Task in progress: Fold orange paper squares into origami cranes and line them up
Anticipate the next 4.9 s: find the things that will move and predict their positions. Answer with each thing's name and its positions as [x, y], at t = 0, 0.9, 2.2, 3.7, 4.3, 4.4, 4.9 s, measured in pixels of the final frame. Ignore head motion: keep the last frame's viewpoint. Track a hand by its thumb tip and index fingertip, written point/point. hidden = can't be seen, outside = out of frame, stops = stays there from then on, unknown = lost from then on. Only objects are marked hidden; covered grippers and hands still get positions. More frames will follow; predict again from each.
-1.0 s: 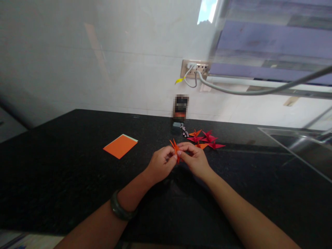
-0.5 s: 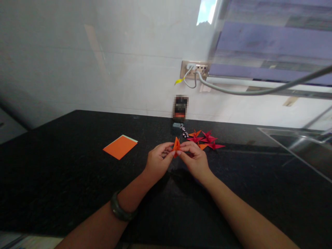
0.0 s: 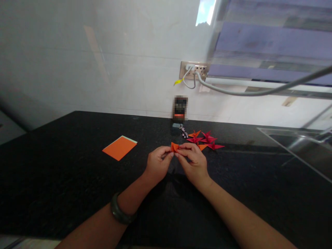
right hand: [179, 153]/[175, 153] [178, 154]/[179, 154] [178, 154]/[178, 151] [178, 152]/[181, 148] [178, 153]/[179, 157] [178, 154]/[178, 158] [177, 152]/[177, 154]

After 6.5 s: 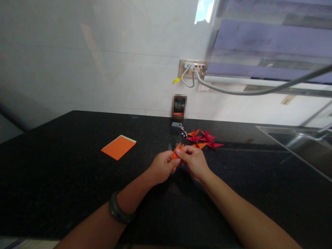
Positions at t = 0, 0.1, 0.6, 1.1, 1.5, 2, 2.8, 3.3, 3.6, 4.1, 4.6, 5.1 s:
orange origami paper crane: [176, 153] [176, 153] [181, 151] [179, 158] [180, 161] [173, 151] [177, 150] [176, 151] [176, 151] [177, 152] [175, 151] [174, 149]
left hand: [181, 160]/[179, 165] [181, 159]/[179, 164] [178, 155]/[174, 168] [180, 159]/[177, 166] [183, 162]/[179, 169] [171, 148]/[168, 149] [177, 155]/[176, 155] [177, 155]/[177, 155] [177, 156]/[178, 158] [177, 154]/[180, 156] [177, 152]/[178, 155] [174, 149]/[173, 148]
right hand: [176, 151]/[181, 158] [176, 150]/[182, 158] [183, 144]/[188, 153] [176, 152]/[178, 156] [190, 138]/[187, 144] [178, 148]/[181, 152] [178, 149]/[182, 144] [177, 150]/[178, 150] [177, 153]/[178, 150] [181, 154]/[177, 154] [180, 157]/[170, 158] [175, 151]/[177, 147]

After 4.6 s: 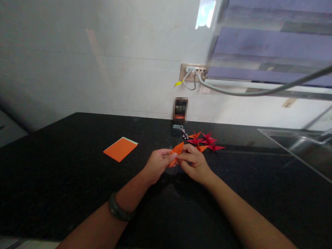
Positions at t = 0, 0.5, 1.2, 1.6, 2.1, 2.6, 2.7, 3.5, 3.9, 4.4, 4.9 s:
orange origami paper crane: [176, 153] [175, 152] [179, 157] [178, 158] [175, 151] [175, 157] [174, 159] [173, 159] [173, 159] [172, 153] [173, 153]
left hand: [178, 154]/[180, 157] [175, 151]/[174, 150] [179, 155]/[176, 161] [178, 154]/[177, 160] [177, 152]/[175, 155] [175, 152]/[176, 150] [174, 153]/[175, 154] [175, 151]/[175, 155] [174, 152]/[172, 155] [171, 148]/[173, 155] [173, 148]/[172, 157]
right hand: [181, 159]/[172, 160] [176, 153]/[178, 149] [179, 151]/[180, 156] [178, 150]/[179, 159] [176, 155]/[174, 152] [176, 155]/[174, 160] [176, 156]/[173, 161] [176, 155]/[178, 163] [171, 160]/[173, 162] [173, 158]/[173, 159] [177, 154]/[174, 157]

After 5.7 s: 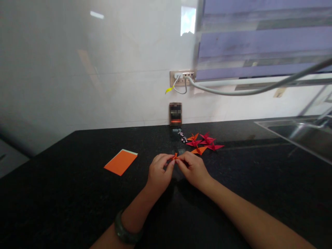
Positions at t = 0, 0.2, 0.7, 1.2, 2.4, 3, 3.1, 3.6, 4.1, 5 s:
orange origami paper crane: [175, 158] [175, 157] [175, 158] [176, 162] [174, 161] [174, 168] [175, 168] [178, 166] stops
left hand: [173, 161]/[176, 158] [172, 161]/[176, 161] [173, 162]/[176, 163] [175, 162]/[174, 159] [172, 156]/[173, 161] [174, 160]/[172, 169] [175, 160]/[175, 167] [177, 162]/[180, 165] [177, 162]/[176, 162] [178, 164]/[175, 160]
right hand: [178, 160]/[177, 164] [179, 161]/[175, 159] [179, 160]/[177, 162] [179, 161]/[173, 158] [176, 157]/[178, 169] [176, 168]/[170, 158] [176, 167]/[171, 162] [179, 159]/[178, 165] [176, 166]/[175, 166] [174, 161]/[181, 164]

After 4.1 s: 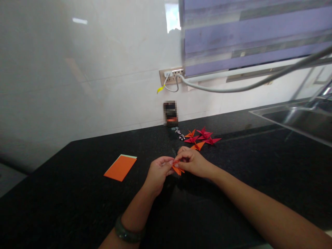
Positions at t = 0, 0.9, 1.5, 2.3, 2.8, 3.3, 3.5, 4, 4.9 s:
orange origami paper crane: [176, 167] [178, 166] [178, 165] [173, 159] stops
left hand: [175, 160]/[174, 160] [176, 163]/[174, 159] [175, 162]/[170, 154] [170, 158]/[168, 156] [176, 163]/[175, 154] [171, 156]/[175, 160] [171, 156]/[174, 161] [178, 161]/[176, 160] [176, 161]/[176, 161]
right hand: [175, 164]/[173, 164] [172, 159]/[180, 162] [174, 156]/[177, 156] [175, 166]/[171, 151] [175, 158]/[174, 152] [173, 162]/[173, 154] [173, 162]/[173, 154] [172, 162]/[174, 160] [175, 156]/[178, 161]

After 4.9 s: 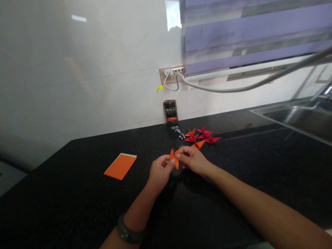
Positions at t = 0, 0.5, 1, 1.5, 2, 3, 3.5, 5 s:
orange origami paper crane: [174, 158] [174, 164] [174, 166] [174, 167] [174, 166] [170, 163] [174, 154] [179, 153]
left hand: [176, 160]/[176, 159] [176, 159]/[176, 161] [176, 160]/[178, 164] [177, 160]/[178, 164] [176, 160]/[177, 163] [174, 158]/[172, 160] [175, 157]/[169, 156] [174, 158]/[175, 163]
right hand: [175, 155]/[178, 159] [176, 159]/[176, 160] [179, 162]/[177, 162] [180, 160]/[177, 163] [178, 161]/[176, 165] [176, 156]/[174, 156] [180, 152]/[179, 155] [181, 146]/[186, 152]

